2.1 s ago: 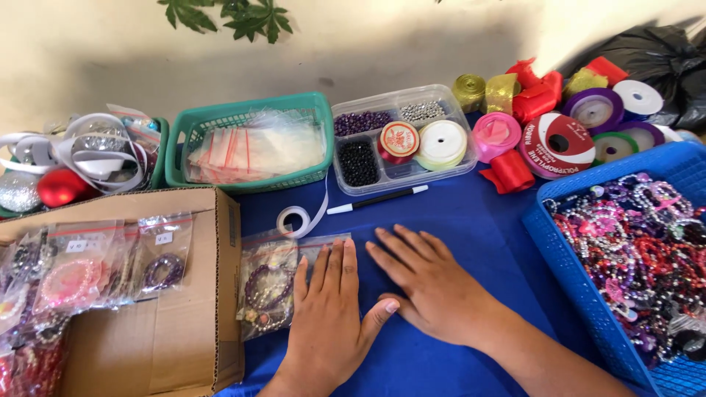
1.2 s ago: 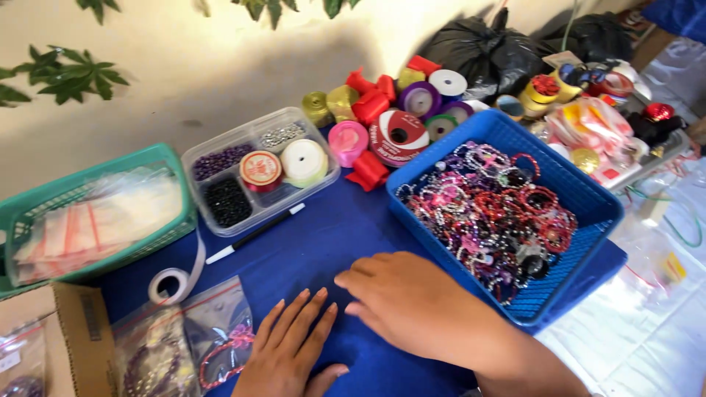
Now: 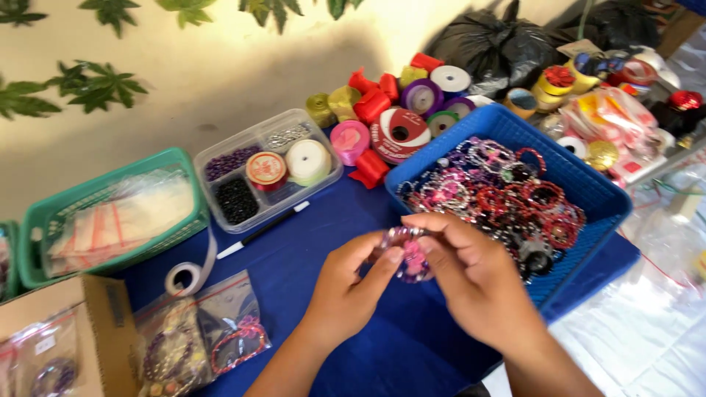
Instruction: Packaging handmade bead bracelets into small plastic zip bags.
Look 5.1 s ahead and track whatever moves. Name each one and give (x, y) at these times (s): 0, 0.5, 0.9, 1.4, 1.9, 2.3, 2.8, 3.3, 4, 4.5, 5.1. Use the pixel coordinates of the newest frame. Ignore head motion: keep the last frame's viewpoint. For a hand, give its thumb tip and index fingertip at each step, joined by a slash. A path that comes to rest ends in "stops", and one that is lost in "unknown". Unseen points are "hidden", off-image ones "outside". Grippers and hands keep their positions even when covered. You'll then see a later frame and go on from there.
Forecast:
purple bead bracelet with pink flower charm: (408, 255) (305, 296) (303, 288) (295, 288) (284, 287) (284, 285) stops
small clear zip bag with red seal: hidden hidden hidden hidden hidden hidden (112, 223) (113, 251) (258, 263) (249, 276) (240, 285)
left hand: (397, 256)/(402, 242) (286, 291)/(301, 288) (279, 299)/(261, 275) (286, 309)/(279, 284) (266, 309)/(255, 279) (259, 299)/(232, 276) (260, 301)/(227, 276) (248, 296)/(238, 301) (265, 313)/(262, 298) (269, 314)/(264, 304) (273, 312)/(267, 305)
right hand: (425, 244)/(409, 222) (316, 305)/(307, 264) (319, 266)/(312, 241) (303, 290)/(295, 273) (281, 287)/(273, 258) (135, 247)/(132, 241) (127, 235)/(117, 220) (138, 243)/(129, 236) (284, 294)/(270, 279) (274, 315)/(273, 296) (290, 298)/(281, 288)

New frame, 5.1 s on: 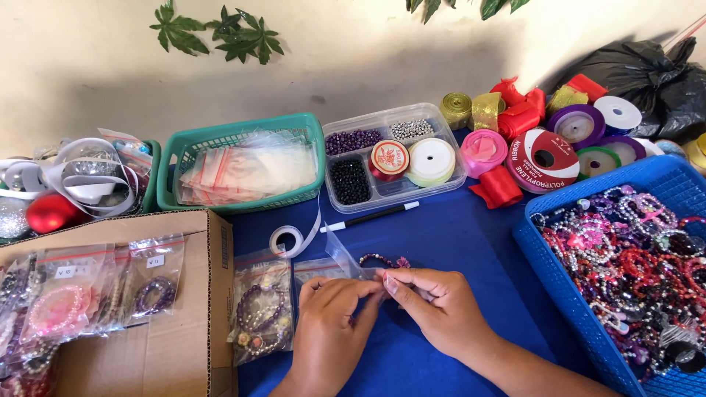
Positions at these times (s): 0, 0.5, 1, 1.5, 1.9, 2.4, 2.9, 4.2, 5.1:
purple bead bracelet with pink flower charm: (382, 268) (382, 268) (382, 268) (382, 268) (382, 268) (382, 268) (401, 286) (374, 297) (393, 286)
small clear zip bag with red seal: (349, 260) (378, 290) (381, 297) (374, 309) (373, 310) (355, 293) (364, 297) (373, 312) (394, 275)
left hand: (380, 298)/(376, 289) (390, 319)/(370, 251) (401, 333)/(373, 252) (397, 343)/(380, 263) (392, 342)/(374, 262) (370, 322)/(342, 259) (382, 328)/(357, 258) (395, 313)/(365, 269) (380, 320)/(346, 270)
right hand: (391, 288)/(381, 274) (400, 283)/(391, 275) (395, 288)/(392, 274) (389, 309)/(379, 295) (389, 328)/(377, 283) (390, 304)/(390, 254) (420, 290)/(420, 275) (396, 292)/(385, 259) (420, 257)/(414, 248)

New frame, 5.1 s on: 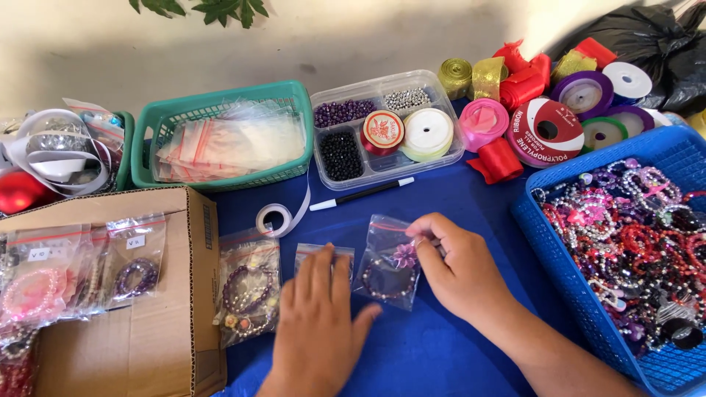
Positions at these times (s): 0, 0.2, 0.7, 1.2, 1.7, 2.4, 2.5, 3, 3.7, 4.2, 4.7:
purple bead bracelet with pink flower charm: (388, 273) (390, 267) (384, 272) (390, 299) (395, 298) (394, 301) (393, 300) (394, 303) (393, 303) (394, 306) (389, 308)
small clear zip bag with red seal: (389, 262) (391, 256) (385, 265) (388, 281) (394, 283) (391, 281) (390, 280) (391, 281) (391, 281) (390, 283) (386, 285)
left hand: (375, 308)/(340, 256) (372, 306)/(340, 252) (363, 278)/(320, 233) (366, 276)/(345, 221) (371, 265)/(376, 254) (368, 280)/(365, 249) (369, 286)/(363, 249) (368, 292)/(363, 247) (368, 290)/(364, 245) (366, 294)/(353, 246) (364, 278)/(352, 243)
right hand: (416, 242)/(411, 233) (418, 235)/(415, 228) (406, 243)/(399, 237) (397, 258)/(399, 214) (396, 262)/(388, 247) (394, 275)/(382, 238) (394, 280)/(380, 239) (393, 286)/(373, 246) (394, 287)/(374, 250) (393, 284)/(373, 242) (377, 279)/(360, 246)

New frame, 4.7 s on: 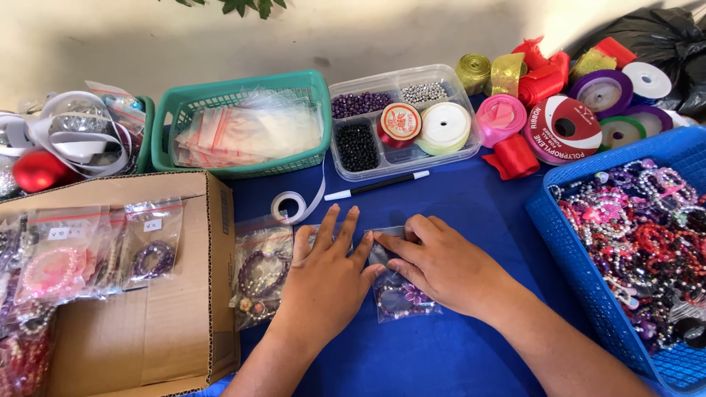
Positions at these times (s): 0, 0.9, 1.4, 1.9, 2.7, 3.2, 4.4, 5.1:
purple bead bracelet with pink flower charm: (405, 299) (407, 299) (409, 297) (414, 293) (409, 285) (388, 254) (328, 269) (328, 278)
small clear zip bag with red seal: (403, 276) (404, 274) (406, 272) (406, 271) (397, 263) (380, 234) (320, 258) (318, 262)
left hand: (379, 269)/(368, 234) (379, 267)/(369, 235) (377, 267)/(369, 233) (396, 281)/(348, 223) (410, 290)/(335, 218) (322, 257)/(276, 192) (317, 310)/(279, 243) (329, 323)/(302, 227)
right hand: (393, 270)/(377, 237) (410, 262)/(395, 238) (436, 255)/(419, 232) (412, 255)/(416, 224) (423, 310)/(407, 265) (391, 273)/(390, 242) (364, 282)/(340, 248) (364, 298)/(346, 270)

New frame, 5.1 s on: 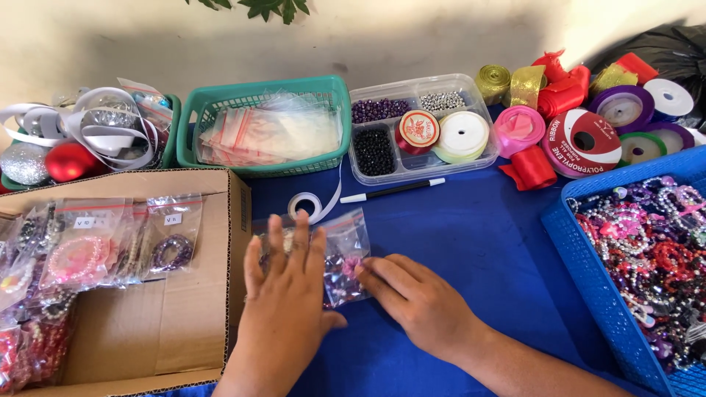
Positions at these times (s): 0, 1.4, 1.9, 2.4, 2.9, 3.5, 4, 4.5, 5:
purple bead bracelet with pink flower charm: (342, 277) (323, 281) stops
left hand: (340, 322)/(318, 226) (398, 318)/(340, 222) (404, 309)/(336, 226) (418, 311)/(344, 219) (430, 326)/(369, 234) (432, 329)/(373, 232) (431, 326)/(376, 231) (432, 328)/(375, 233) (434, 314)/(370, 228)
right hand: (377, 298)/(360, 269) (386, 310)/(369, 274) (384, 315)/(368, 280) (383, 322)/(365, 278) (386, 323)/(376, 288) (394, 324)/(389, 290) (389, 332)/(376, 297) (396, 330)/(378, 295) (396, 328)/(371, 288)

